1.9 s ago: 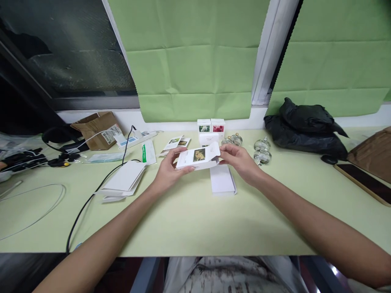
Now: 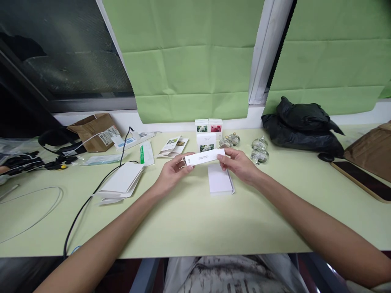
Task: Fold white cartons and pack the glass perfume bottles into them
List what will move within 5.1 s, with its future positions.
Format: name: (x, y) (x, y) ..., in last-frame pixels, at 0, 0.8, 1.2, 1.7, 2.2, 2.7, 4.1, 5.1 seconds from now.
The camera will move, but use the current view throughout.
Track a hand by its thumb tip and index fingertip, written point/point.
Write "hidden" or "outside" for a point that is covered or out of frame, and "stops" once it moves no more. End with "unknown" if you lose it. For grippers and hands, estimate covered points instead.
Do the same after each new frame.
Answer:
white carton with yellow flower picture: (205, 156) (212, 156) (211, 155) (211, 153) (210, 152) (210, 153) (210, 149) (206, 153)
left hand: (192, 168)/(194, 155) (193, 163)/(189, 156) (199, 168)/(188, 155) (197, 166)/(186, 159) (196, 165)/(190, 159) (193, 163)/(191, 157) (197, 166)/(190, 150) (187, 158)/(192, 149)
right hand: (218, 156)/(215, 157) (223, 152)/(220, 151) (221, 154)/(217, 154) (222, 151)/(224, 145) (225, 149)/(225, 146) (225, 149)/(222, 146) (222, 152)/(224, 143) (221, 155)/(218, 145)

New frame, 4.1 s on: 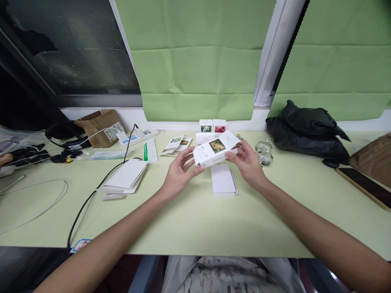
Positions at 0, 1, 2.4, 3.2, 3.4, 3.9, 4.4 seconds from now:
white carton with yellow flower picture: (216, 149) (211, 153) (210, 164) (209, 163) (208, 163) (211, 161) (215, 162)
left hand: (202, 165)/(195, 149) (192, 157)/(197, 149) (204, 182)/(201, 155) (205, 181)/(196, 155) (204, 169)/(194, 151) (196, 158)/(197, 153) (204, 161)/(201, 159)
right hand: (228, 153)/(229, 144) (227, 156)/(223, 146) (225, 159)/(224, 163) (221, 162)/(219, 159) (219, 162)/(220, 158) (221, 159)/(229, 140) (228, 168)/(217, 153)

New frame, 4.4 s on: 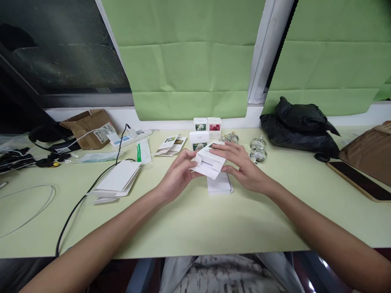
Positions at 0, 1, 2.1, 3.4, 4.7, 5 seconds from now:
white carton with yellow flower picture: (209, 160) (214, 154) (214, 155) (210, 150) stops
left hand: (198, 160)/(195, 158) (205, 162)/(210, 147) (204, 159)/(209, 150) (207, 166)/(208, 154) (208, 169)/(209, 156) (209, 171)/(210, 157)
right hand: (222, 166)/(211, 151) (227, 164)/(219, 149) (229, 160)/(222, 158) (227, 156)/(229, 161) (224, 160)/(229, 164) (223, 160)/(232, 166)

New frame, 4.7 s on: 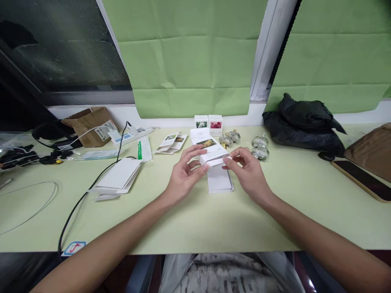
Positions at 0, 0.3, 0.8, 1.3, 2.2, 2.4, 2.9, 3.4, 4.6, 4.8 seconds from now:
white carton with yellow flower picture: (211, 150) (211, 150) (211, 150) (208, 148) (212, 148) (213, 149) (204, 155) (205, 164) (207, 178) (207, 178)
left hand: (208, 167)/(209, 154) (209, 169)/(210, 155) (208, 166)/(209, 155) (208, 169)/(209, 158) (208, 173)/(210, 163) (211, 176)/(208, 156) (208, 175)/(202, 151) (207, 177)/(207, 160) (208, 194)/(213, 165) (209, 195)/(213, 165)
right hand: (224, 158)/(230, 162) (223, 158)/(232, 164) (223, 157)/(230, 162) (225, 158)/(230, 159) (225, 157)/(224, 147) (217, 163)/(224, 147) (217, 174)/(219, 149) (221, 167)/(213, 158) (218, 178)/(210, 175) (217, 179)/(210, 176)

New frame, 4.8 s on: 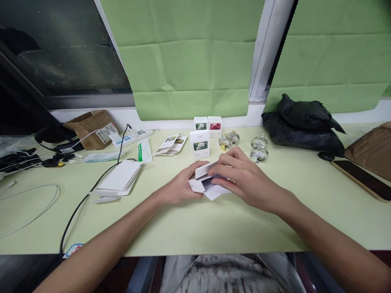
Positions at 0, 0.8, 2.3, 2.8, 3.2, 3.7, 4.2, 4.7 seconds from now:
white carton with yellow flower picture: (206, 180) (206, 178) (203, 171) (204, 172) (203, 168) (203, 169) (201, 172) (202, 174)
left hand: (208, 196)/(212, 166) (206, 195)/(210, 163) (199, 185)/(206, 161) (203, 189)/(209, 166) (205, 185)/(207, 161) (196, 167)/(206, 163) (195, 174)/(206, 166) (196, 181)/(207, 168)
right hand: (216, 181)/(209, 178) (215, 178)/(207, 179) (220, 176)/(210, 175) (217, 177)/(210, 181) (222, 166)/(218, 167) (221, 171)/(219, 176) (220, 179)/(212, 178) (220, 182)/(212, 183)

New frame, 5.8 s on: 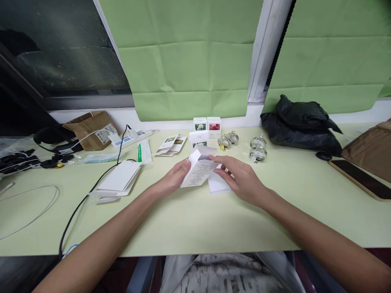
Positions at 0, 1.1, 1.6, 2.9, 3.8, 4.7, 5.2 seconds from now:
white carton with yellow flower picture: (199, 168) (193, 173) (192, 172) (195, 173) (187, 166) stops
left hand: (190, 161)/(204, 160) (191, 177)/(181, 165) (191, 177)/(184, 167) (194, 177)/(188, 166) (187, 170)/(180, 163) (192, 177)/(186, 167) (188, 168)/(185, 157)
right hand: (219, 171)/(210, 161) (211, 174)/(200, 160) (209, 172)/(202, 160) (208, 176)/(201, 161) (210, 170)/(198, 156) (210, 173)/(197, 166) (211, 170)/(198, 157)

